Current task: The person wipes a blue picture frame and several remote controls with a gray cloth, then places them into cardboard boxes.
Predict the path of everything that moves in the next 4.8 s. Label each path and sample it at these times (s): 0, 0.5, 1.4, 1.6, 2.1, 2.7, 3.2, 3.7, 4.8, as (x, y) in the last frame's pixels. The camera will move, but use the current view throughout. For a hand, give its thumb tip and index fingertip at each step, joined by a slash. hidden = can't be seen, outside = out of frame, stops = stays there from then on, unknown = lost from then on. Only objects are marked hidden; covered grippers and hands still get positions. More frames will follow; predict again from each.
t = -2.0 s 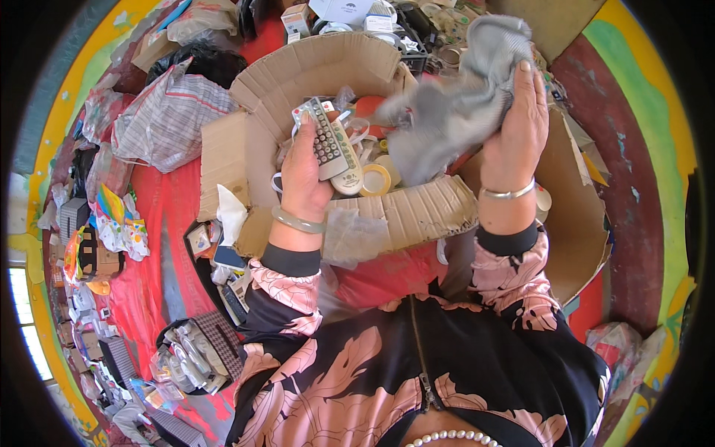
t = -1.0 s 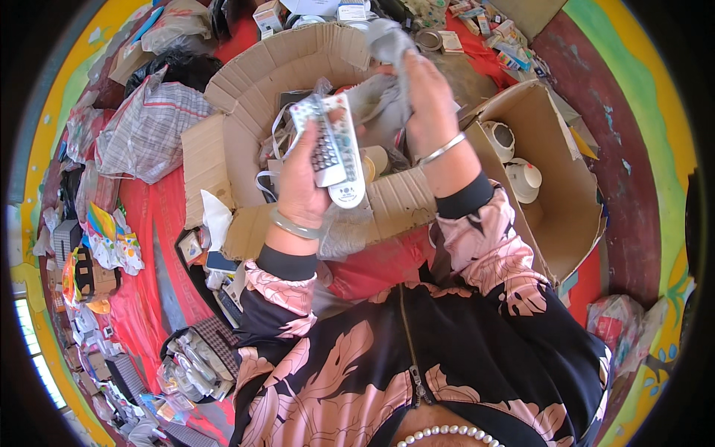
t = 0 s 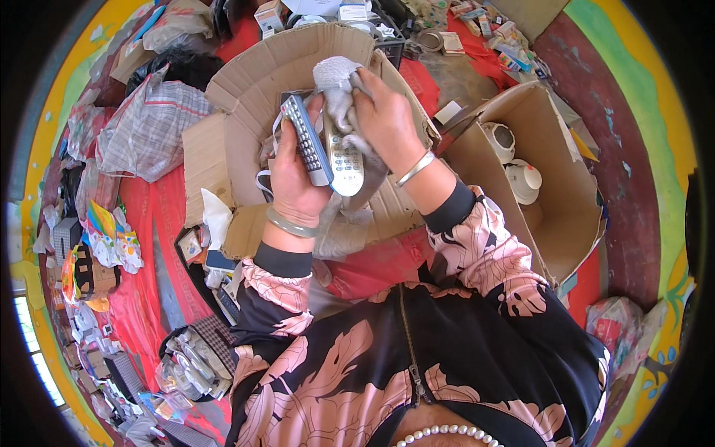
white and blue remote control: (342, 151) (336, 151) (371, 135) (357, 153) (333, 133) (309, 130) (251, 120) (251, 120) (335, 152)
small gray remote control: (306, 140) (297, 138) (317, 139) (335, 128) (305, 116) (278, 114) (219, 120) (221, 125) (298, 122)
gray cloth: (344, 98) (344, 72) (370, 67) (352, 77) (416, 55) (435, 103) (457, 199) (446, 192) (446, 192)
small white wipe: (343, 232) (343, 232) (343, 232) (343, 232) (343, 232) (343, 232) (343, 232) (341, 213) (322, 107)
left hand: (282, 120)/(314, 98) (282, 119)/(324, 112) (307, 125)/(333, 115) (333, 139)/(369, 132) (300, 130)/(342, 115) (279, 124)/(318, 113) (221, 130)/(253, 97) (222, 131)/(257, 99) (301, 130)/(322, 109)
right hand: (362, 90)/(368, 70) (385, 62)/(363, 54) (389, 66)/(384, 64) (374, 72)/(372, 74) (439, 48)/(426, 37) (475, 70)/(458, 62) (480, 155)/(483, 134) (340, 256)/(321, 233) (330, 117)/(316, 82)

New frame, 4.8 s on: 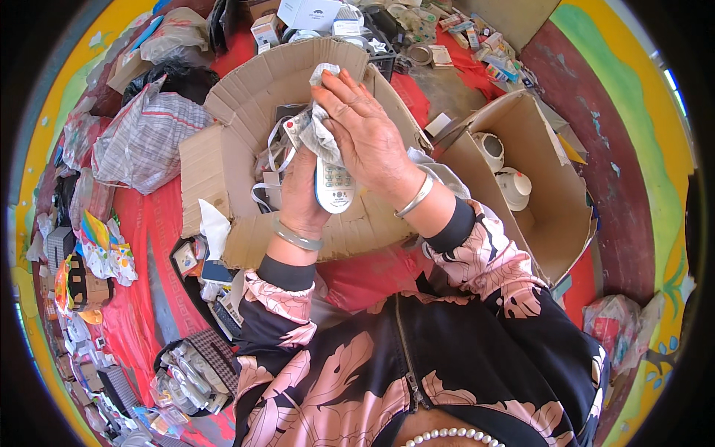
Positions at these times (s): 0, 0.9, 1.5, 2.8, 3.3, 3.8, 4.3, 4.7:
white and blue remote control: (332, 162) (343, 156) (350, 163) (341, 154) (260, 133) (287, 137) (303, 140) (291, 138)
small gray remote control: (296, 133) (311, 138) (318, 142) (308, 135) (228, 137) (249, 134) (267, 131) (255, 132)
small white wipe: (321, 117) (342, 102) (354, 93) (336, 93) (330, 154) (311, 151) (315, 131) (337, 129)
left hand: (299, 140)/(319, 121) (312, 144)/(340, 138) (321, 150)/(344, 142) (309, 139)/(338, 132) (232, 134)/(268, 117) (254, 137)/(280, 118) (273, 132)/(300, 116) (262, 135)/(293, 120)
right hand: (328, 128)/(316, 94) (361, 105)/(355, 93) (370, 107)/(366, 89) (361, 106)/(354, 95) (352, 154)/(335, 144) (324, 152)/(312, 145) (309, 157)/(302, 142) (343, 122)/(333, 112)

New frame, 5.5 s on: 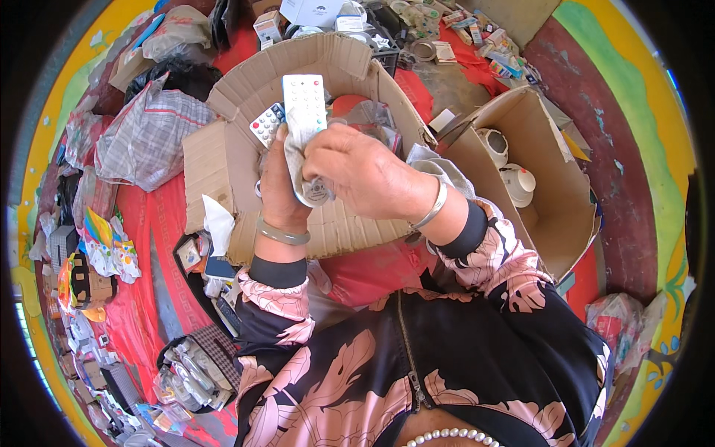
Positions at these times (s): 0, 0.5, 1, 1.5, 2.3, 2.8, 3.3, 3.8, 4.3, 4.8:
white and blue remote control: (306, 134) (342, 150) (316, 144) (306, 137) (301, 137) (293, 134) (278, 129) (290, 136) (287, 128) (339, 132)
small gray remote control: (271, 127) (308, 131) (281, 126) (271, 125) (267, 126) (254, 127) (243, 126) (254, 126) (253, 137) (336, 164)
small white wipe: (304, 170) (360, 86) (311, 106) (349, 127) (321, 116) (356, 117) (277, 146) (346, 94) (307, 122) (351, 115)
left hand: (276, 133)/(304, 115) (309, 135)/(340, 131) (282, 132)/(309, 116) (278, 129)/(306, 116) (270, 130)/(296, 111) (265, 128)/(297, 114) (248, 132)/(280, 114) (252, 130)/(292, 113) (268, 136)/(281, 114) (351, 166)/(333, 129)
right hand: (327, 173)/(317, 169) (380, 80)/(374, 71) (325, 134)/(315, 124) (358, 135)/(347, 129) (330, 128)/(322, 117) (356, 114)/(349, 107) (311, 171)/(276, 160) (365, 84)/(351, 54) (342, 137)/(318, 105) (368, 107)/(340, 90)

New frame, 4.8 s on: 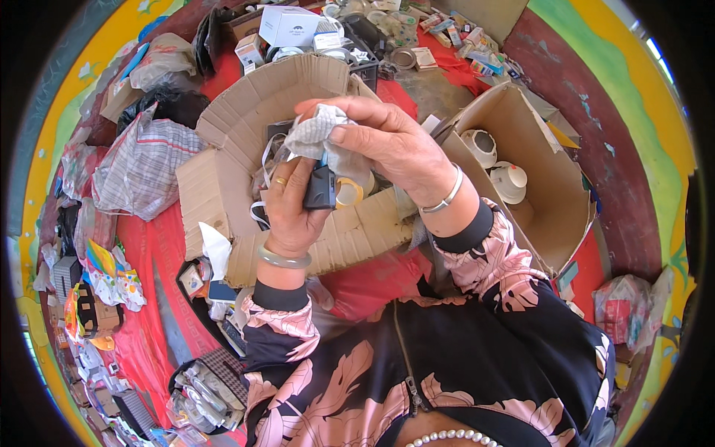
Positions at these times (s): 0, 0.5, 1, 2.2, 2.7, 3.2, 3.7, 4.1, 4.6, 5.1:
white and blue remote control: (318, 154) (345, 165) (349, 157) (320, 154) (312, 139) (271, 131) (248, 144) (301, 145) (278, 141) (348, 150)
small gray remote control: (318, 186) (319, 168) (313, 166) (289, 164) (286, 160) (251, 155) (235, 171) (281, 169) (260, 171) (319, 173)
small white wipe: (324, 140) (345, 110) (360, 95) (316, 101) (321, 110) (271, 157) (301, 152) (290, 128) (274, 184) (346, 103)
left hand: (333, 186)/(312, 152) (335, 176)/(314, 147) (303, 167)/(353, 152) (289, 161)/(308, 146) (310, 165)/(300, 135) (262, 160)/(270, 140) (235, 160)/(252, 143) (280, 157)/(290, 145) (262, 164)/(284, 148) (343, 180)/(329, 147)
right hand: (339, 130)/(311, 116) (366, 92)/(348, 93) (382, 77)/(351, 84) (332, 114)/(313, 96) (338, 117)/(318, 95) (304, 178)/(276, 162) (321, 148)/(302, 131) (310, 138)/(291, 120) (299, 186)/(271, 174) (356, 88)/(334, 86)

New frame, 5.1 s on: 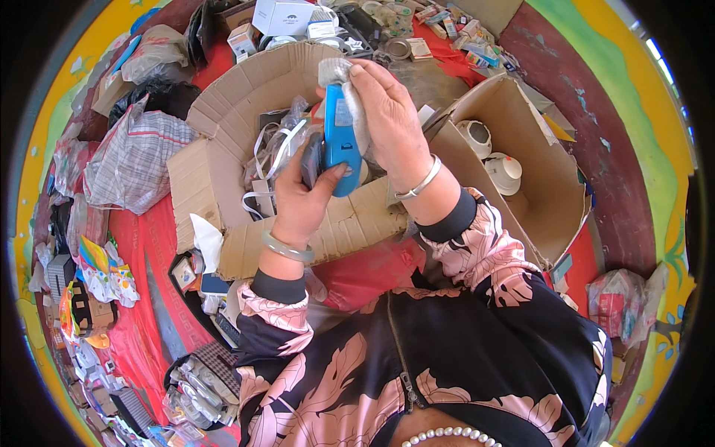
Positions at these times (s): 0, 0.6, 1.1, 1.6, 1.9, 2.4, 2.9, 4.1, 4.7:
white and blue remote control: (343, 136) (348, 134) (350, 145) (332, 131) (319, 121) (250, 130) (251, 145) (299, 167) (309, 174)
small gray remote control: (313, 160) (318, 178) (323, 181) (303, 183) (304, 169) (237, 163) (228, 160) (263, 166) (270, 152)
small white wipe: (342, 87) (368, 83) (353, 111) (389, 82) (360, 146) (312, 165) (330, 107) (323, 126) (291, 116)
left hand: (337, 167)/(324, 133) (335, 173)/(320, 139) (339, 180)/(329, 144) (317, 172)/(300, 144) (291, 155)/(279, 128) (228, 155)/(235, 119) (219, 148)/(241, 119) (275, 179)/(295, 136) (278, 160)/(297, 140)
right hand: (352, 72)/(330, 70) (375, 56)/(346, 67) (340, 102)/(341, 101) (411, 45)/(377, 53) (342, 106)/(338, 95) (311, 124)/(296, 107) (336, 104)/(332, 61) (324, 110)/(308, 109) (304, 131)/(285, 92)

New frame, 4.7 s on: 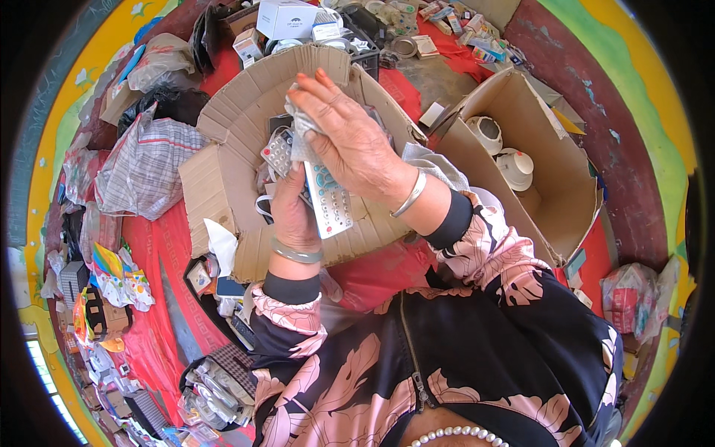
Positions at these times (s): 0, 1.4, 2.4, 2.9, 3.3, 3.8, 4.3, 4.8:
white and blue remote control: (322, 177) (312, 171) (304, 157) (313, 154) (318, 157) (313, 156) (312, 159) (303, 157)
small gray remote control: (283, 156) (276, 154) (270, 162) (274, 160) (280, 162) (275, 163) (268, 162) (261, 163)
small white wipe: (302, 121) (301, 115) (300, 121) (321, 126) (319, 138) (319, 128) (348, 92) (376, 81)
left hand: (291, 164)/(309, 143) (284, 152)/(307, 140) (271, 150)/(289, 132) (282, 148)/(300, 129) (295, 150)/(295, 129) (294, 150)/(291, 127) (281, 154)/(302, 132) (270, 152)/(293, 129)
right hand: (316, 135)/(294, 97) (315, 120)/(299, 99) (316, 147)/(303, 116) (327, 122)/(325, 109) (325, 131)/(324, 124) (325, 132)/(323, 125) (351, 93)/(351, 83) (376, 78)/(374, 61)

